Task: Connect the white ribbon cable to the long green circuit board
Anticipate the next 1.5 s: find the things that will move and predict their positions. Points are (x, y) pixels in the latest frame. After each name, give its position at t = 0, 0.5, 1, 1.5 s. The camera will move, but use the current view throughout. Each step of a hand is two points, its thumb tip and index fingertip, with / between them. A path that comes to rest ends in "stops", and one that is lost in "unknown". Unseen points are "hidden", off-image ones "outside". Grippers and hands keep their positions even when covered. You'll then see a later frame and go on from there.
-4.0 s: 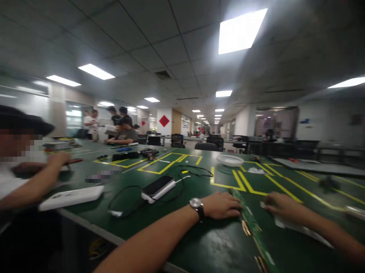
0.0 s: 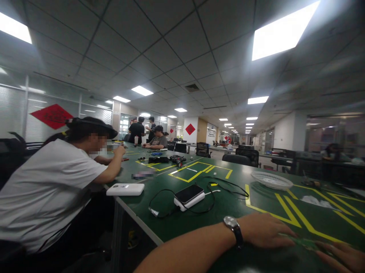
long green circuit board: (307, 245) (299, 256) (301, 271) outside
left hand: (296, 250)/(300, 243) (299, 263)/(303, 251) (300, 265)/(300, 250) (298, 263)/(303, 255)

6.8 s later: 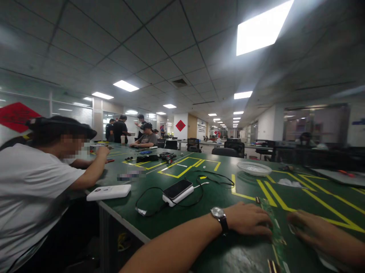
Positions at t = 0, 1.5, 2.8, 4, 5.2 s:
long green circuit board: (277, 241) (276, 247) (277, 216) (273, 227) (279, 247)
white ribbon cable: hidden (317, 257) (324, 259) (324, 259) (342, 269)
left hand: (272, 234)/(273, 226) (272, 236)/(274, 228) (262, 226)/(262, 220) (264, 221)/(265, 215) (270, 235)/(275, 229)
right hand: (292, 230)/(284, 224) (281, 225)/(282, 230) (293, 218)/(292, 218) (289, 220)/(283, 216) (298, 230)/(296, 229)

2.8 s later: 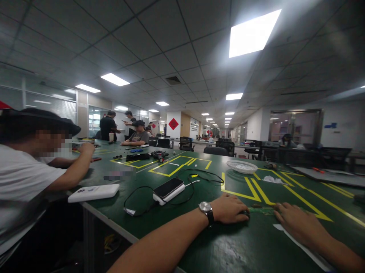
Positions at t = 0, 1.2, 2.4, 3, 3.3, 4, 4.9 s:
long green circuit board: (262, 211) (258, 221) (262, 239) (262, 238) (262, 239) (267, 255) (267, 254)
white ribbon cable: (299, 244) (299, 244) (314, 255) (314, 254) (316, 256) (320, 259) (322, 266)
left hand: (249, 221)/(249, 215) (251, 216)/(252, 210) (256, 228)/(260, 222) (256, 228)/(259, 218) (255, 228)/(258, 220) stops
right hand: (276, 212)/(275, 212) (272, 214)/(267, 211) (280, 222)/(278, 222) (274, 222)/(267, 216) unknown

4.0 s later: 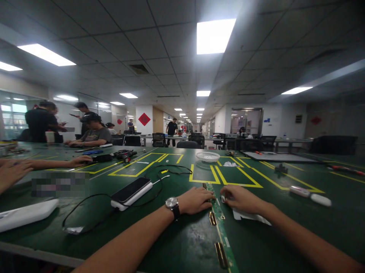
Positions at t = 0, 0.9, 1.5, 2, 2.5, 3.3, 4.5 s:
long green circuit board: (221, 225) (221, 225) (218, 226) (217, 220) (222, 190) (224, 186) (215, 212)
left hand: (213, 206)/(217, 200) (213, 206)/(217, 200) (213, 206)/(218, 202) (212, 203)/(215, 195) (205, 189)/(207, 186) (208, 199)/(209, 194) (211, 201)/(214, 194)
right hand: (226, 200)/(222, 197) (224, 205)/(218, 197) (222, 204)/(220, 203) (222, 199)/(218, 199) (232, 190)/(230, 191) (238, 190)/(239, 185) (219, 205)/(211, 196)

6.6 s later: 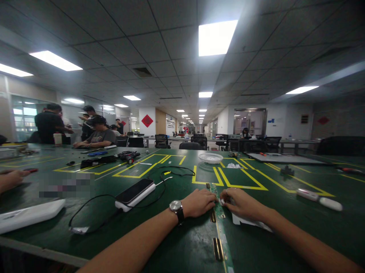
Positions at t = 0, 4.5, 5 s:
long green circuit board: (221, 224) (217, 200) (217, 200)

